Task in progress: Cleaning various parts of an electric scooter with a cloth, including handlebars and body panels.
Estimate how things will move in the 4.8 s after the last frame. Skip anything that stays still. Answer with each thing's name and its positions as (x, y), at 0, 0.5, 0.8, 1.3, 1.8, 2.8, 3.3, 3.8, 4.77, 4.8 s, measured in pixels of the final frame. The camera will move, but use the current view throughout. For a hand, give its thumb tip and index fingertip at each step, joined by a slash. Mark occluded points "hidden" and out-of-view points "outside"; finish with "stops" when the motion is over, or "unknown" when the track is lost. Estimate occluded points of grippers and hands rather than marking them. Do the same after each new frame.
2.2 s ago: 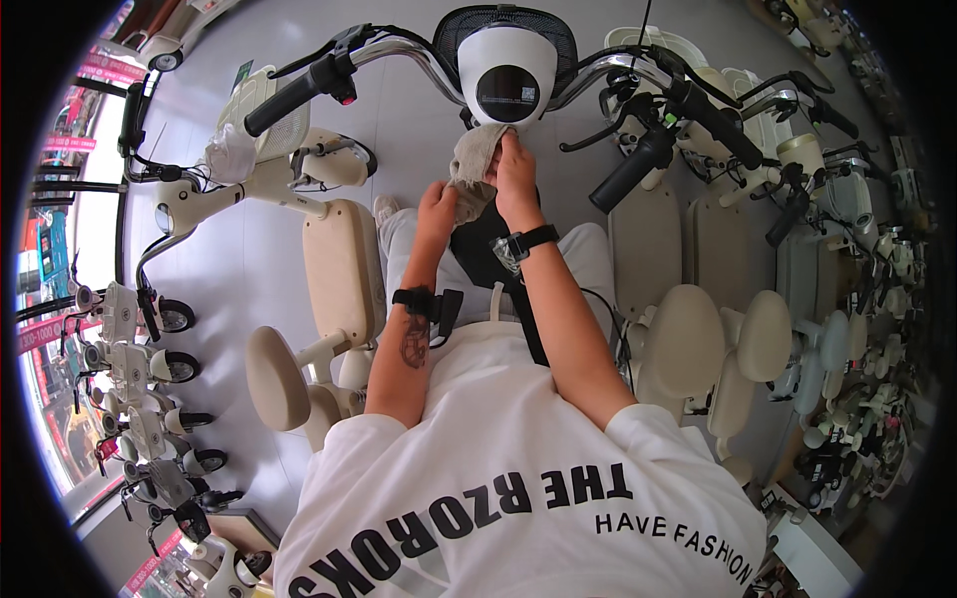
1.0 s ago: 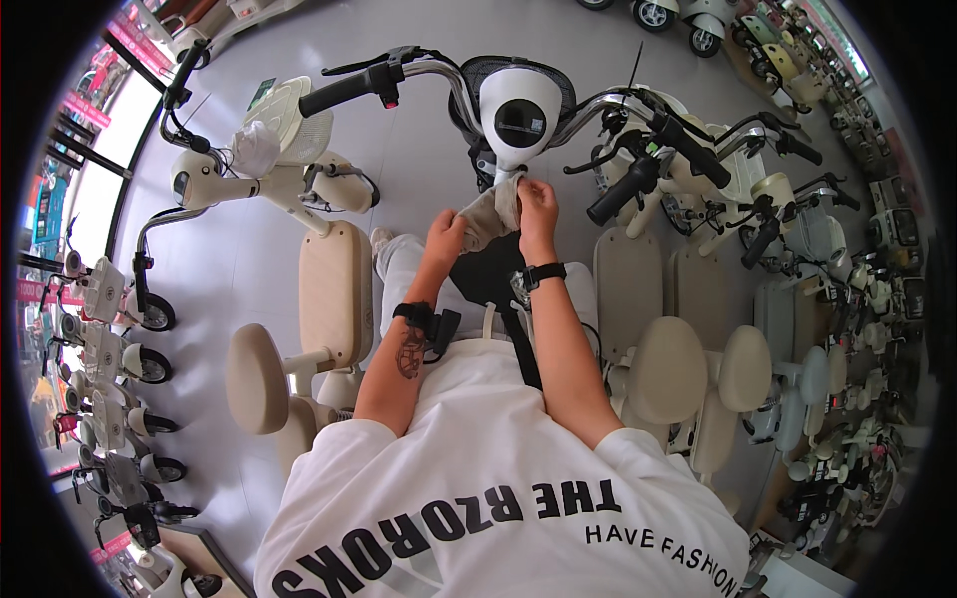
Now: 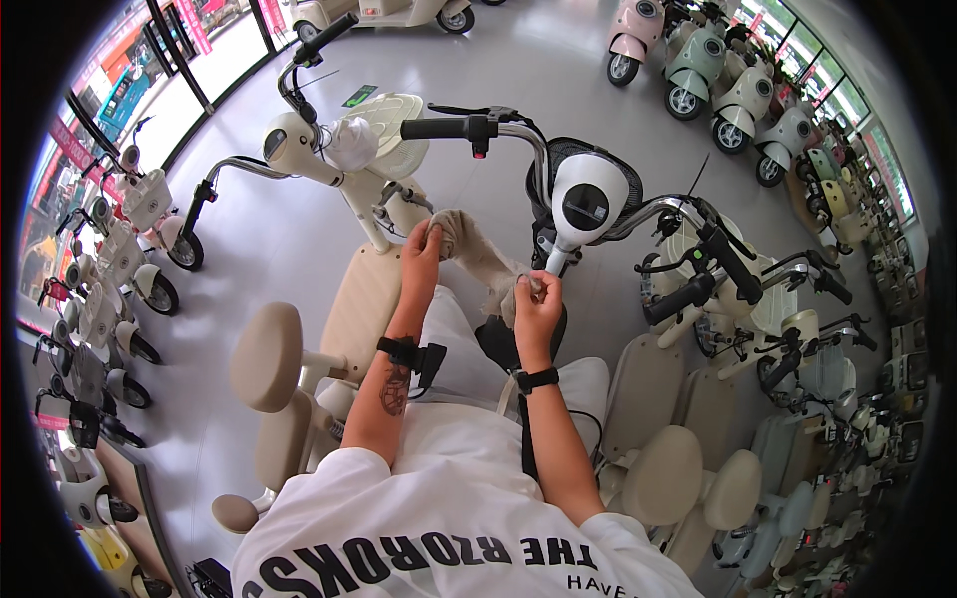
beige cleaning cloth: (478, 254) (477, 231) (525, 263) (571, 280) (559, 260) (526, 235) (579, 181) (611, 182) (476, 297) (466, 285)
scooter handlebar with white display pod: (588, 199) (588, 199) (588, 199) (588, 199) (588, 199) (588, 199) (518, 164) (512, 166) (516, 177) (516, 177)
left hand: (438, 227)/(442, 219) (430, 186)/(435, 181) (480, 219)/(486, 214) (531, 277)/(537, 275) (506, 294)/(513, 290) (474, 262)/(479, 257) (523, 166)/(526, 162) (586, 146)/(609, 121) (434, 311)/(449, 304) (436, 312)/(449, 306)
right hand: (522, 278)/(530, 276) (537, 272)/(546, 268) (591, 278)/(598, 278) (632, 260)/(637, 254) (635, 208)/(641, 205) (600, 205)/(612, 200) (659, 140)/(665, 150) (649, 123)/(649, 130) (440, 260)/(442, 256) (440, 263)/(442, 259)

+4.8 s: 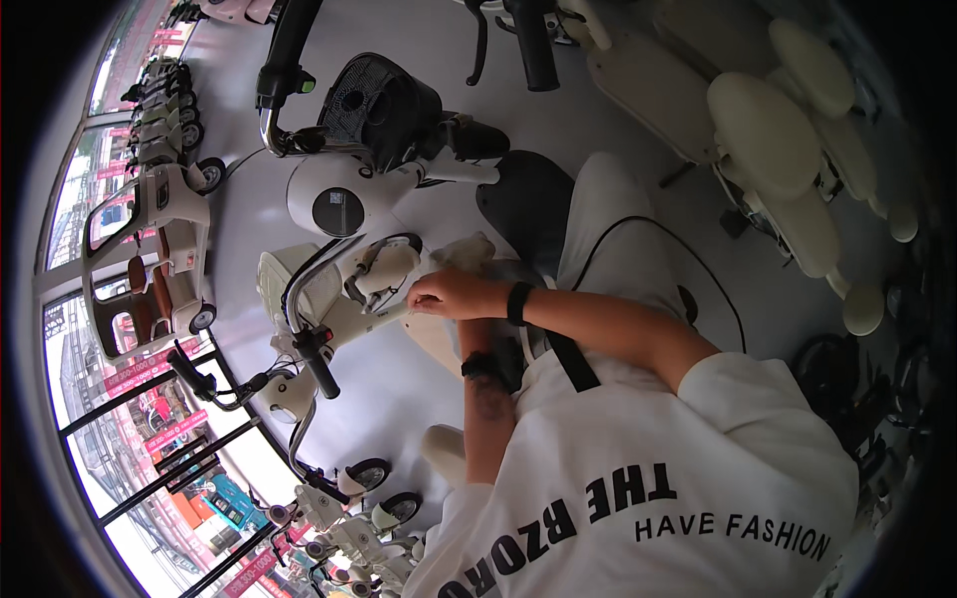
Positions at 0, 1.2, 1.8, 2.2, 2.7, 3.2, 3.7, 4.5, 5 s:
beige cleaning cloth: (464, 254) (546, 272) (549, 269) (554, 263) (555, 284) (561, 294) (556, 286) (565, 276) (562, 284)
left hand: (482, 295)/(480, 280) (555, 284)/(565, 286) (555, 284)/(557, 283) (552, 267)/(558, 269) (556, 295)/(550, 292) (576, 319)/(561, 315) (570, 308)/(562, 295) (559, 295)/(553, 287) (554, 294)/(551, 296)
right hand: (417, 307)/(415, 302) (549, 272)/(551, 271) (558, 285)/(558, 276) (560, 275)/(561, 265) (578, 313)/(576, 297) (595, 320)/(582, 304) (582, 281)/(565, 274) (579, 276)/(572, 270) (574, 286)/(568, 286)

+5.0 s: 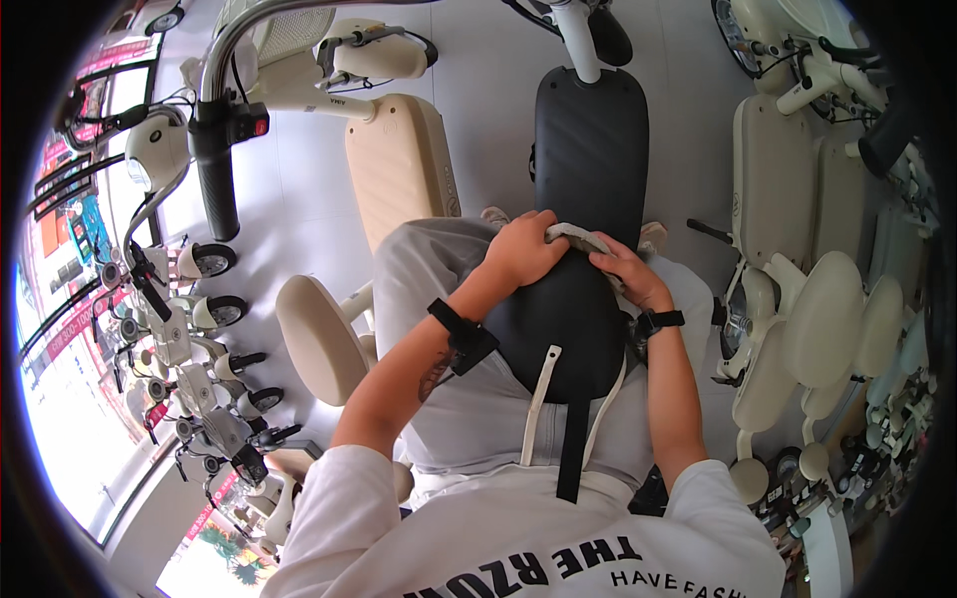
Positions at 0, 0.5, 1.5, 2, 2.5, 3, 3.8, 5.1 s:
beige cleaning cloth: (576, 236) (582, 230) (570, 278) (555, 271) (558, 294) (603, 298) (623, 323) (641, 322)
left hand: (559, 239)/(550, 235) (562, 238)/(559, 225) (565, 321)/(559, 290) (555, 303)/(552, 274) (530, 349)/(535, 332) (580, 360)/(590, 344) (586, 366)/(598, 362) (605, 391)/(621, 384)
right hand: (591, 254)/(576, 242) (595, 238)/(579, 232) (591, 332)/(589, 309) (589, 312)/(588, 294) (585, 339)/(577, 325) (643, 336)/(636, 323) (659, 367)/(658, 355) (670, 373)/(680, 345)

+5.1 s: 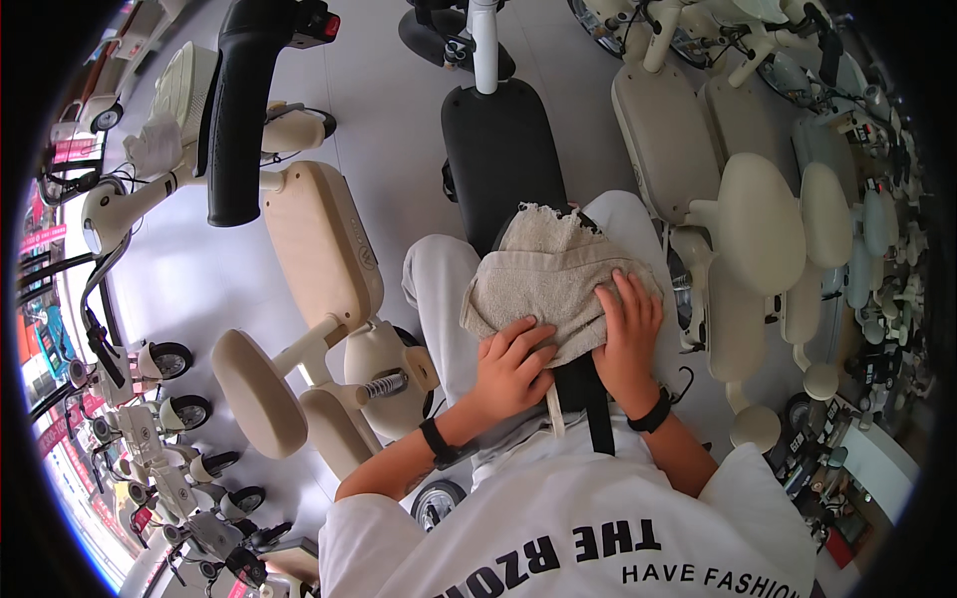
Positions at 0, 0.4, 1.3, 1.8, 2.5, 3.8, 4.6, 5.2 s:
beige cleaning cloth: (550, 281) (553, 265) (738, 308) (701, 318) (576, 295) (570, 250) (579, 229) (475, 144)
black scooter footboard cover: (501, 152) (501, 152) (501, 152) (501, 152) (501, 152) (501, 152) (501, 152) (494, 196)
left hand: (539, 366)/(550, 350) (540, 345)/(554, 329) (606, 422)/(623, 407) (529, 404)/(539, 385) (567, 372)/(591, 332) (563, 289)/(578, 251) (580, 289)/(592, 265) (460, 190)/(457, 185)
right hand: (607, 329)/(599, 288) (606, 308)/(603, 273) (770, 330)/(765, 304) (706, 341)/(722, 307) (591, 365)/(588, 332) (590, 292)/(584, 241) (601, 289)/(610, 231) (506, 142)/(507, 130)

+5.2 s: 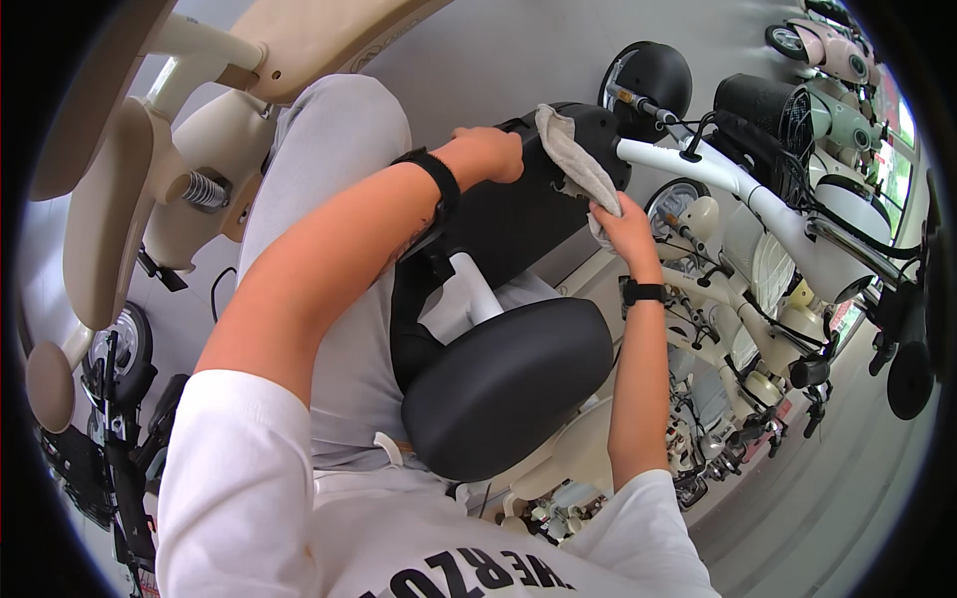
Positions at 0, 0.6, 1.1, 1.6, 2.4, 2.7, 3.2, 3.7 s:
beige cleaning cloth: (577, 164) (559, 193) (549, 206) (557, 212) (560, 226) (568, 231) (556, 294) (564, 323)
black scooter footboard cover: (523, 202) (516, 179) (508, 170) (513, 169) (523, 172) (535, 172) (588, 188) (608, 206)
left hand: (523, 163)/(517, 151) (465, 180)/(451, 161) (457, 171)/(437, 167) (454, 142)/(438, 153) (446, 148)/(437, 157) (451, 151)/(441, 159) (475, 154)/(463, 168) (517, 148)/(518, 170)
right hand: (596, 204)/(603, 196) (558, 224)/(550, 223) (541, 234)/(529, 227) (547, 240)/(534, 229) (548, 253)/(546, 242) (552, 261)/(552, 249) (575, 299)/(575, 283) (596, 324)/(598, 298)

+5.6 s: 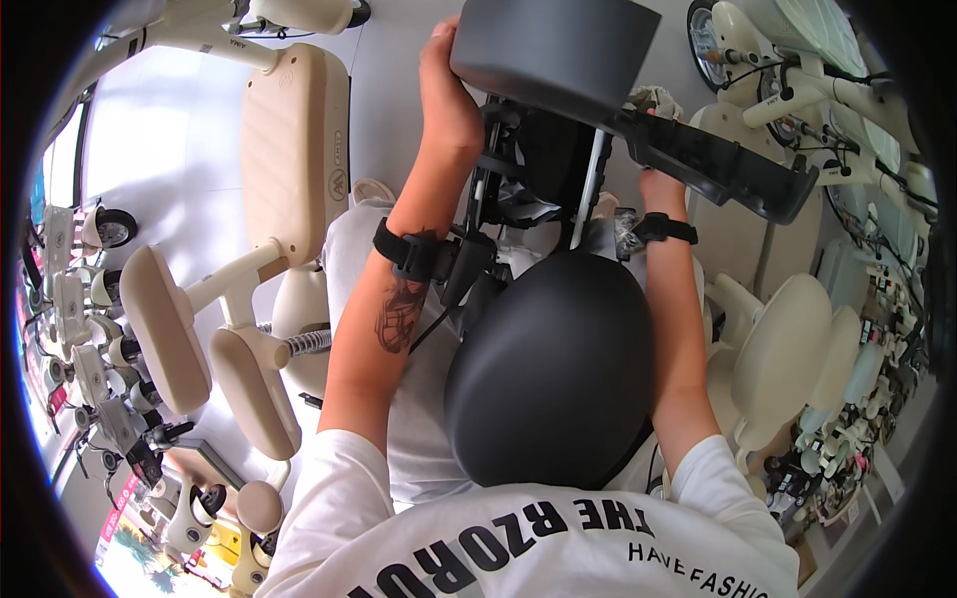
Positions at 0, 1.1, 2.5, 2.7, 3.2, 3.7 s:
beige cleaning cloth: (653, 105) (583, 146) (466, 94) (458, 96) (452, 105) (449, 109)
black scooter footboard cover: (576, 67) (444, 106) (435, 150) (427, 149) (421, 154) (404, 163)
left hand: (436, 33)/(482, 22) (251, 32)/outside (336, 117)/(341, 75) (335, 128)/(337, 88) (340, 192)/(337, 153) (347, 196)/(344, 163)
right hand: (681, 122)/(669, 105) (579, 151)/(574, 133) (464, 161)/(448, 131) (450, 165)/(440, 136) (447, 162)/(433, 139) (435, 158)/(431, 155)

